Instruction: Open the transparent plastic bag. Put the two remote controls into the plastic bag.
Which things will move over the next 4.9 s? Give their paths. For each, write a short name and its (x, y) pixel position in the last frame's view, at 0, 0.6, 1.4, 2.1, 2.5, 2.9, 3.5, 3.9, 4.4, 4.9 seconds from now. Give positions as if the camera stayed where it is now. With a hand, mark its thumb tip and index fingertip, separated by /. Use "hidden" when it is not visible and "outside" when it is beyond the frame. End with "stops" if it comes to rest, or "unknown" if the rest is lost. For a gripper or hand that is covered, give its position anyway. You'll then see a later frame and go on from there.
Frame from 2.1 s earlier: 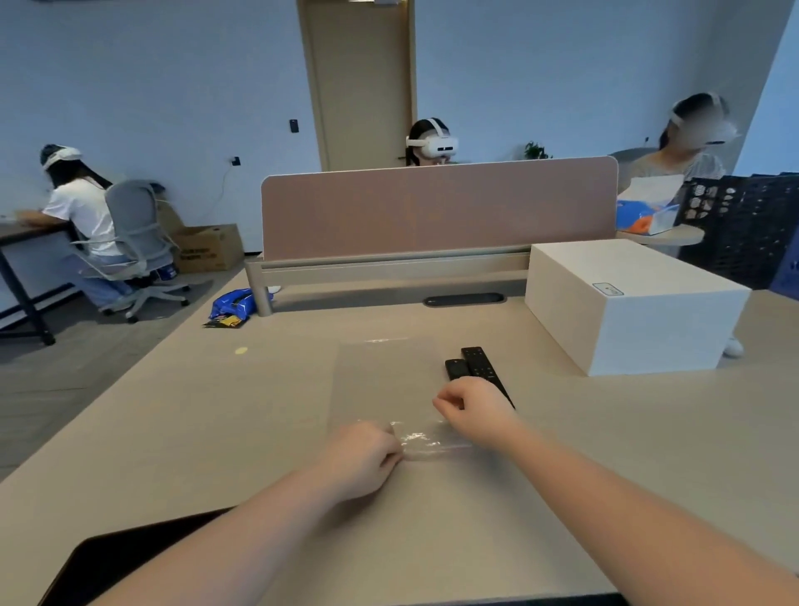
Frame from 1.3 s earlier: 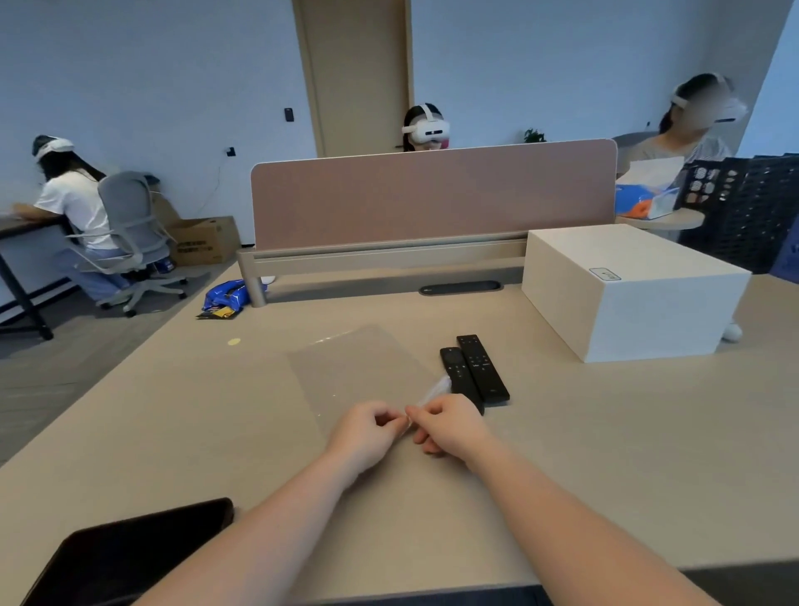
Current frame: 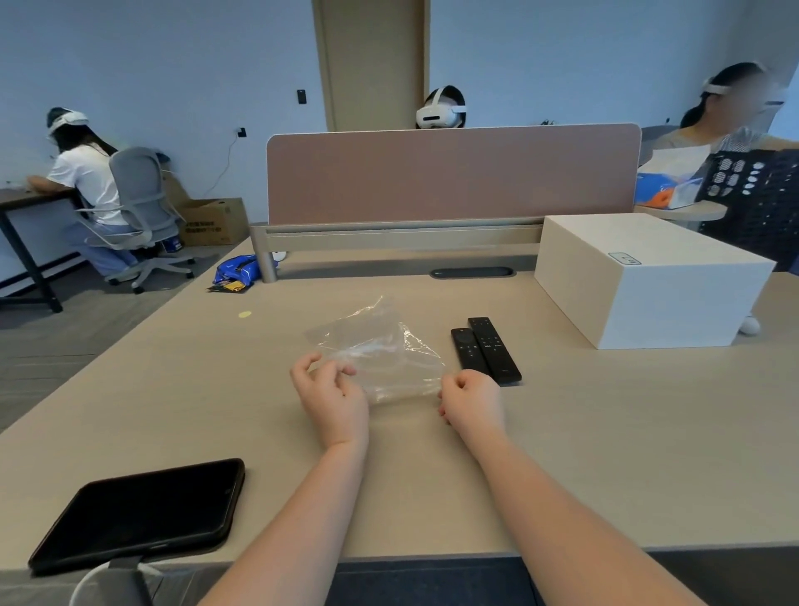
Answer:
transparent zip plastic bag: (378, 355) (387, 350) (387, 347) (394, 343) (388, 341) (390, 341) (389, 338) (394, 347) stops
shorter black remote control: (469, 354) (468, 358) (474, 338) (414, 378) (382, 356) (377, 348) (379, 339) stops
longer black remote control: (494, 350) (494, 350) (494, 350) (494, 350) (494, 350) (494, 350) (494, 350) (493, 349) (498, 347) (457, 406)
left hand: (332, 380)/(352, 370) (366, 363)/(368, 366) (371, 367)/(375, 368) (388, 368)/(395, 369) (388, 369)/(393, 376) (387, 370)/(393, 376) (386, 369)/(392, 374) (391, 371)/(396, 374) (386, 373)/(394, 366) (385, 370)/(389, 370)
right hand: (448, 384)/(446, 398) (469, 378)/(485, 377) (503, 349)/(512, 340) (423, 391)/(433, 385) (400, 393)/(402, 393) (400, 384)/(398, 391) (427, 380)/(415, 369) (492, 371)/(517, 355) (518, 366)/(516, 353) (481, 420)/(476, 412)

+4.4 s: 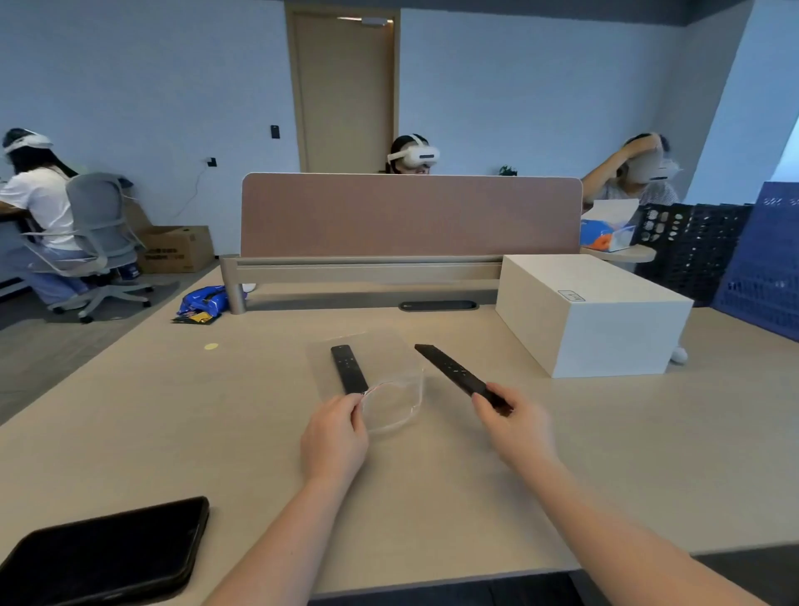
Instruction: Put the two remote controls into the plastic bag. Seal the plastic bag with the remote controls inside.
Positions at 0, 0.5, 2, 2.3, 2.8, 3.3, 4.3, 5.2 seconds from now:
transparent zip plastic bag: (368, 377) (366, 376) (365, 372) (370, 374) (377, 376) (382, 376) (384, 382) (376, 378)
longer black remote control: (462, 377) (424, 434) (372, 364) stops
left hand: (356, 404)/(364, 397) (355, 401)/(359, 401) (366, 403)/(370, 400) (374, 410)/(375, 405) (366, 411)/(373, 402) (368, 419)/(364, 402) (345, 426)/(337, 442) (341, 423)/(340, 436)
right hand: (480, 395)/(478, 382) (446, 447)/(442, 440) (399, 406)/(394, 393) (424, 393)/(423, 368) (452, 400)/(451, 404) (470, 406)/(448, 385) (482, 445)/(467, 430) (366, 423)/(381, 436)

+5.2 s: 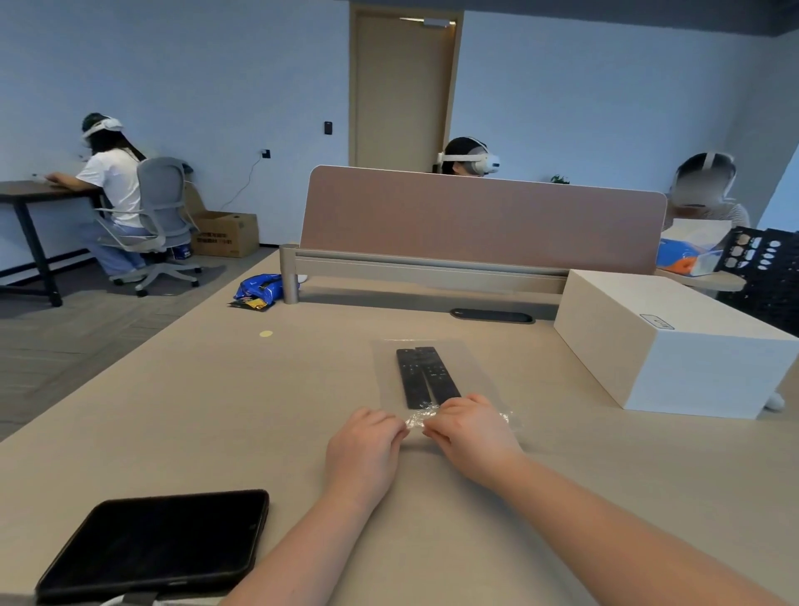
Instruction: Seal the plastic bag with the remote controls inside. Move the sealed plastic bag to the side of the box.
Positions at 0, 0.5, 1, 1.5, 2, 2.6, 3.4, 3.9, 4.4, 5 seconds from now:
transparent zip plastic bag: (439, 387) (440, 388) (440, 388) (440, 388) (440, 388) (441, 394) (453, 401) (448, 403) (497, 373) (522, 354)
shorter black remote control: (412, 379) (412, 379) (412, 379) (412, 379) (412, 379) (412, 379) (412, 379) (421, 379) (478, 354) (507, 342)
longer black remote control: (438, 376) (438, 376) (438, 376) (438, 376) (438, 376) (438, 376) (438, 376) (448, 377) (501, 355) (528, 343)
left hand: (402, 431)/(398, 444) (401, 432)/(396, 450) (397, 432)/(397, 447) (399, 431)/(400, 440) (399, 436)/(396, 447) (405, 438)/(398, 452) (385, 397)/(371, 389) (396, 382)/(400, 365) (460, 353)/(468, 346) (487, 338)/(495, 332)
right hand: (427, 434)/(440, 450) (424, 451)/(433, 455) (439, 449)/(434, 453) (417, 424)/(429, 445) (452, 438)/(448, 446) (554, 471)/(535, 454) (548, 416)/(529, 395) (497, 387)/(487, 369) (549, 367)/(543, 350) (578, 356)/(569, 349)

